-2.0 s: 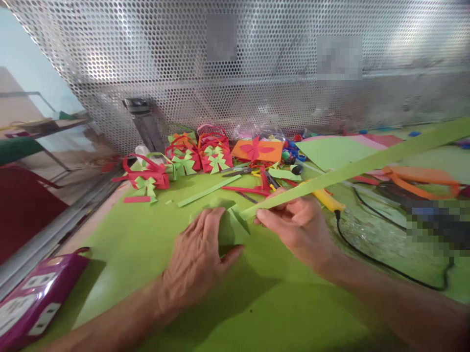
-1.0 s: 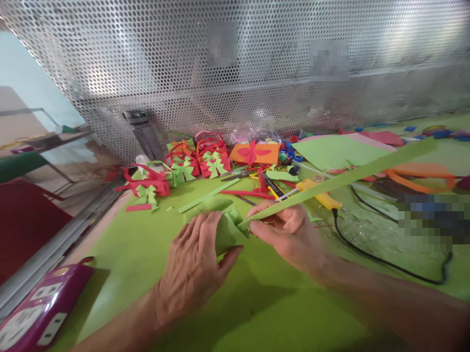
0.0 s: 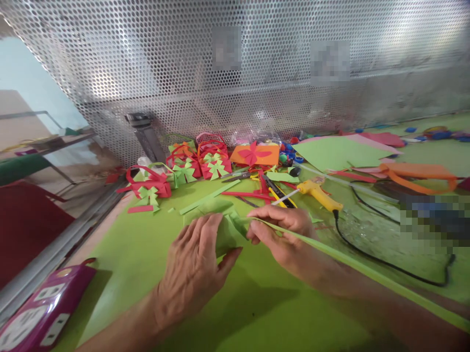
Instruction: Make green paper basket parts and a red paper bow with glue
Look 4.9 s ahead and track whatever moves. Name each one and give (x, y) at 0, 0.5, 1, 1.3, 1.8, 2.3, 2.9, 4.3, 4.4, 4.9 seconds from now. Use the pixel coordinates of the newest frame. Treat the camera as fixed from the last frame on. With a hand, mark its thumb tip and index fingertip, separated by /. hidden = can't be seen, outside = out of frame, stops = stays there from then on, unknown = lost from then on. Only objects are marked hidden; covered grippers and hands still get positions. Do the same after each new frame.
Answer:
long green paper strip: (352, 263) (352, 272) (351, 280) (350, 277) (351, 255) (350, 232) (349, 229) (340, 201) stops
right hand: (251, 225)/(247, 228) (252, 225)/(260, 249) (249, 229)/(254, 255) (249, 228)/(240, 245) (248, 229)/(243, 247) (239, 238)/(244, 250) (245, 245)/(252, 255) unknown

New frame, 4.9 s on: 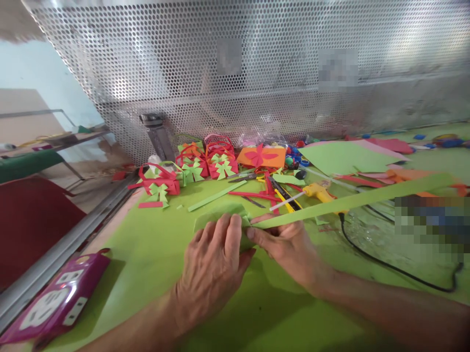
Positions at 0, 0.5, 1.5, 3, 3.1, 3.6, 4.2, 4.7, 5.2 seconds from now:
green paper basket body: (238, 222) (237, 221) hidden (233, 263) (233, 261) (234, 261) (239, 263) (233, 257) (233, 271)
long green paper strip: (351, 201) (342, 187) hidden (245, 163) (248, 162) (247, 160) (253, 157) (264, 153) (257, 161)
left hand: (246, 244)/(240, 217) (243, 242)/(236, 215) (218, 225)/(224, 223) (232, 224)/(237, 217) (230, 223)/(233, 219) (223, 218)/(223, 210) (231, 230)/(227, 222) (227, 234)/(228, 238) (235, 232)/(233, 240)
right hand: (242, 231)/(250, 240) (239, 235)/(267, 248) unknown

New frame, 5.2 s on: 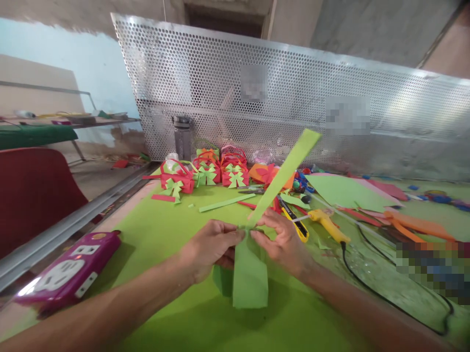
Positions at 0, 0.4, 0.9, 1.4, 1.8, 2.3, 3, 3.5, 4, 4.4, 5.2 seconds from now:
green paper basket body: (245, 273) (245, 272) (240, 270) (241, 263) (247, 255) (253, 249) (252, 244) (252, 243) (251, 242) (253, 243) (258, 252)
long green paper strip: (281, 177) (283, 183) (262, 289) (250, 289) (245, 292) (247, 303) (249, 290) (248, 290) (245, 287) (249, 289) (254, 299)
left hand: (253, 236)/(248, 243) (249, 234)/(240, 248) (251, 232)/(245, 246) (253, 226)/(243, 235) (249, 225)/(239, 240) (254, 223)/(241, 236) (253, 244)/(246, 253) (253, 256)/(247, 259) (249, 256)/(246, 262) (253, 247)/(245, 254) (263, 250)/(250, 259)
right hand: (253, 231)/(254, 233) (254, 230)/(253, 234) (258, 235)/(249, 236) (261, 241)/(247, 234) (258, 226)/(253, 227) (254, 218)/(259, 224) (249, 208)/(254, 216) (252, 206)/(255, 214) (248, 210)/(254, 219) (250, 209)/(258, 220) (250, 213)/(261, 223)

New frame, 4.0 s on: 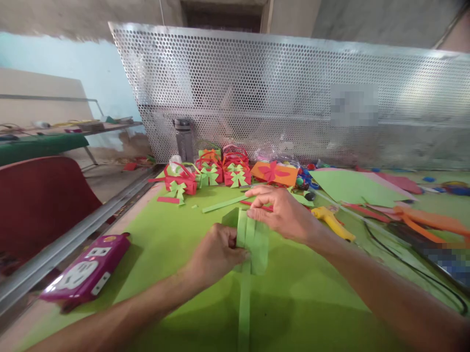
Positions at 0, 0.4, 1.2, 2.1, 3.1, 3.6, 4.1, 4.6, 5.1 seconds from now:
green paper basket body: (251, 242) (253, 244) (258, 253) (225, 200) (224, 202) (224, 203) (219, 203) (231, 180) (222, 176)
long green paper strip: (245, 286) (248, 288) (253, 298) (244, 241) (236, 222) (233, 224) (235, 226) (249, 201) (245, 191)
left hand: (250, 256)/(246, 262) (253, 247)/(245, 254) (263, 250)/(250, 260) (236, 211)/(234, 213) (234, 210)/(231, 211) (235, 211)/(233, 212) (239, 220)/(235, 214) (250, 197)/(242, 189) (237, 185)/(232, 181)
right hand: (247, 211)/(253, 220) (249, 210)/(258, 221) (249, 214)/(260, 224) (251, 205)/(256, 217) (238, 229)/(250, 241) (237, 224)/(243, 233) (238, 224)/(248, 233) (250, 204)/(255, 213) (276, 179)/(272, 182)

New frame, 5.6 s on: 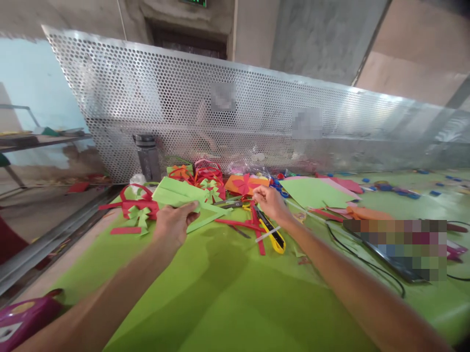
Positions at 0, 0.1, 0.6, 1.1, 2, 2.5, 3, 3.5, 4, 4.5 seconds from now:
green paper basket body: (181, 196) (178, 196) (178, 199) (175, 196) (171, 190) (181, 176) (190, 161) (198, 166) (200, 169) (200, 169)
long green paper strip: (212, 208) (210, 207) (212, 212) (210, 210) (209, 204) (220, 184) (231, 164) (238, 169) stops
yellow and red scissors: (239, 203) (239, 203) (239, 203) (240, 198) (236, 175) (246, 189) (227, 216) (230, 215) stops
right hand: (249, 194)/(249, 191) (243, 196)/(243, 190) (239, 198)/(238, 194) (242, 191)/(242, 186) (236, 174)/(235, 172) (235, 188)/(239, 180) (215, 214)/(218, 211) (218, 209)/(220, 211) (219, 209)/(221, 208) (220, 210)/(222, 207)

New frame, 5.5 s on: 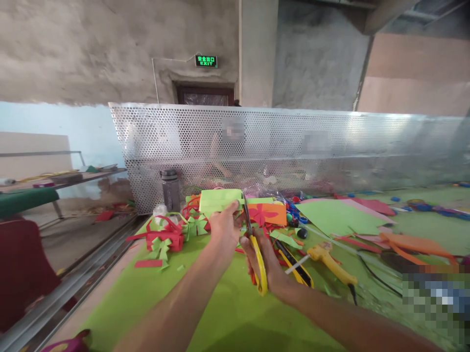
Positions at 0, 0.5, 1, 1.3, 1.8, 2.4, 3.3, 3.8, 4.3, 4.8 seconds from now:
green paper basket body: (220, 201) (221, 210) (222, 220) (216, 244) (223, 260) (227, 266) (243, 272) (248, 296) (245, 306) (253, 319)
yellow and red scissors: (253, 244) (258, 239) (250, 249) (245, 256) stops
right hand: (237, 243)/(243, 240) (243, 230)/(245, 234) unknown

